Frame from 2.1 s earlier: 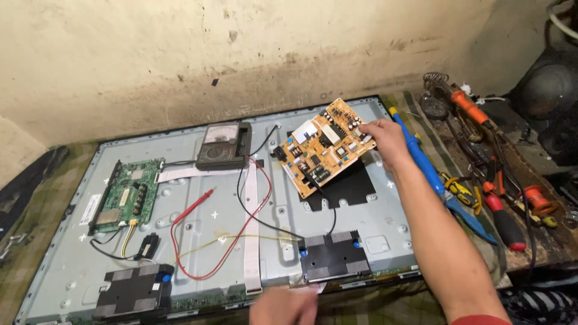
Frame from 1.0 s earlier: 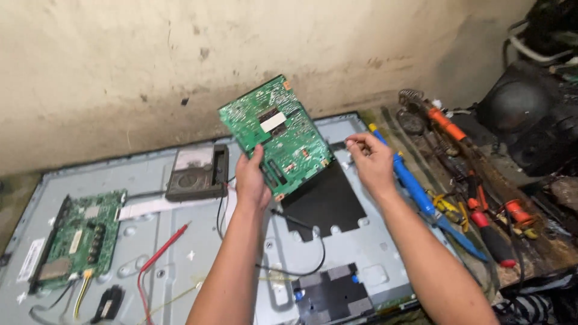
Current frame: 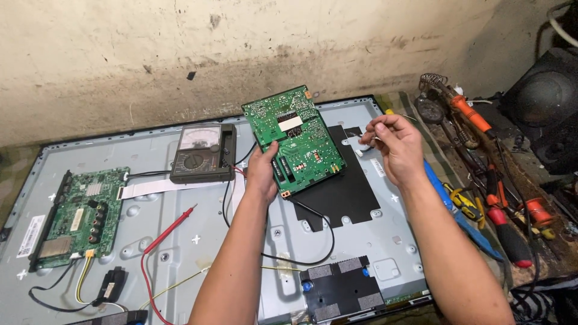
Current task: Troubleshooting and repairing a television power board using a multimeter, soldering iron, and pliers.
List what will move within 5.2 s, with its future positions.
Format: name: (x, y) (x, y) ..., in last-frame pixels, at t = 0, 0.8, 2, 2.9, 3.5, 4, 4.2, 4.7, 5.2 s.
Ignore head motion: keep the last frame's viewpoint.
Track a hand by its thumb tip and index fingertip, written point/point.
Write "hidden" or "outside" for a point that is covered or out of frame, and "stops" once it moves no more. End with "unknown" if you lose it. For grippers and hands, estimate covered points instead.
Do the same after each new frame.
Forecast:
piece of solder wire: (379, 137) (381, 128) (372, 132) (387, 122) (391, 120) (385, 124) (383, 126) (381, 125) (377, 136)
right hand: (379, 124)/(377, 120) (387, 122)/(383, 118) (377, 127)/(380, 125) (392, 121)/(391, 115) (400, 119)/(395, 115) (393, 120)/(396, 112) (391, 122)/(395, 113) (385, 124)/(390, 123) (381, 125)/(384, 120)

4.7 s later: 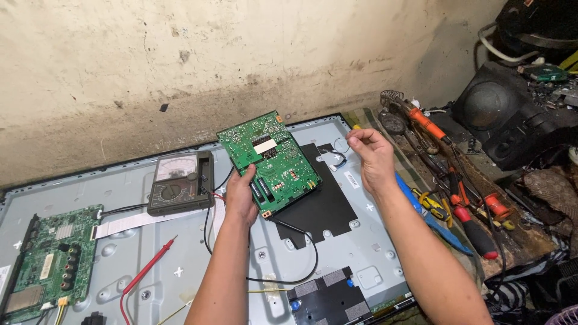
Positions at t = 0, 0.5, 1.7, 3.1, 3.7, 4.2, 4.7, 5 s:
piece of solder wire: (346, 139) (344, 150) hidden hidden (329, 157) (345, 151) (359, 127) (372, 105)
right hand: (349, 138)/(354, 137) (346, 139)/(348, 135) (325, 176)/(321, 166) (327, 181)/(323, 176) (329, 164)/(325, 148) (348, 142)/(349, 137) (377, 121)/(379, 119) (399, 73)/(408, 50)

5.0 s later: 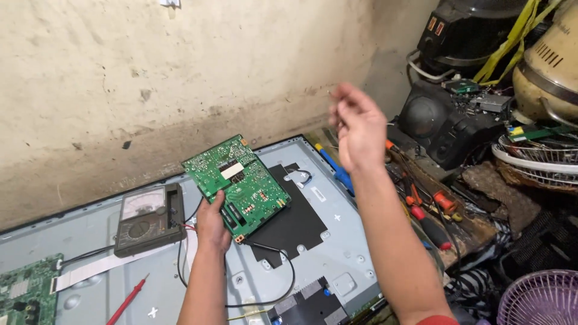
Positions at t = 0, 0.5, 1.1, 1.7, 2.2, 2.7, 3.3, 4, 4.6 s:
piece of solder wire: (321, 131) (337, 81) (362, 88) (373, 73) (362, 76) (359, 81) (367, 84) (364, 83) (369, 83)
right hand: (340, 103)/(344, 84) (344, 80)/(354, 66) (359, 93)/(383, 52) (368, 80)/(369, 70) (356, 86)/(359, 75) (353, 90)/(358, 82) (364, 93)/(360, 87) (367, 87)/(362, 82) (369, 92)/(364, 84)

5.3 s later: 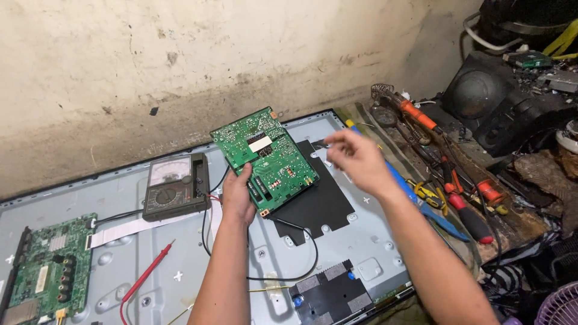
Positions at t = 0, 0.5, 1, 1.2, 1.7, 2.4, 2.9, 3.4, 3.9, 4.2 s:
right hand: (330, 155)/(327, 143) (327, 172)/(313, 170) (329, 176)/(312, 173) (322, 179)/(306, 178) (331, 159)/(322, 153) (336, 153)/(332, 150) (343, 148)/(341, 144) (354, 142)/(355, 130) (358, 138)/(359, 135) (364, 135)/(361, 132)

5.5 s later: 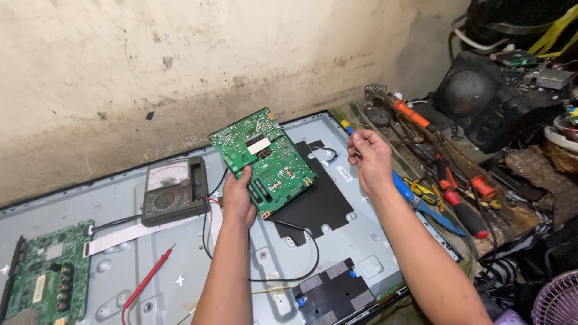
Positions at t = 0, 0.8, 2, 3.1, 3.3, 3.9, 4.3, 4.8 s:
piece of solder wire: (357, 127) (350, 146) (341, 152) (332, 154) hidden hidden hidden hidden
right hand: (355, 133)/(355, 134) (355, 138)/(353, 139) (346, 144)/(346, 145) (343, 161)/(338, 154) (342, 164)/(338, 158) (339, 164)/(340, 162) (323, 168)/(325, 163) (312, 178)/(316, 180)

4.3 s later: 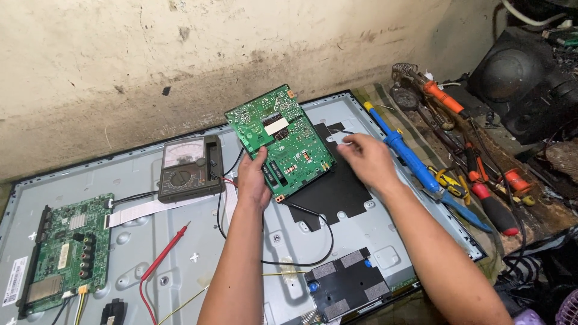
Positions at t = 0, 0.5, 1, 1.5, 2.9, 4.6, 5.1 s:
green and tan power board: (280, 142) (282, 140) (277, 139) (301, 154) (308, 173) (312, 183) (312, 183)
blue soldering tool with yellow tip: (403, 151) (403, 151) (403, 151) (403, 151) (392, 145) hidden hidden
left hand: (262, 149)/(262, 147) (265, 149)/(264, 146) (255, 148)/(256, 148) (280, 154)/(276, 159) (287, 191)/(284, 181) unknown
right hand: (341, 149)/(344, 144) (329, 159)/(333, 162) (370, 128)/(370, 121) (342, 150)/(337, 144) (393, 149)/(398, 135) outside outside

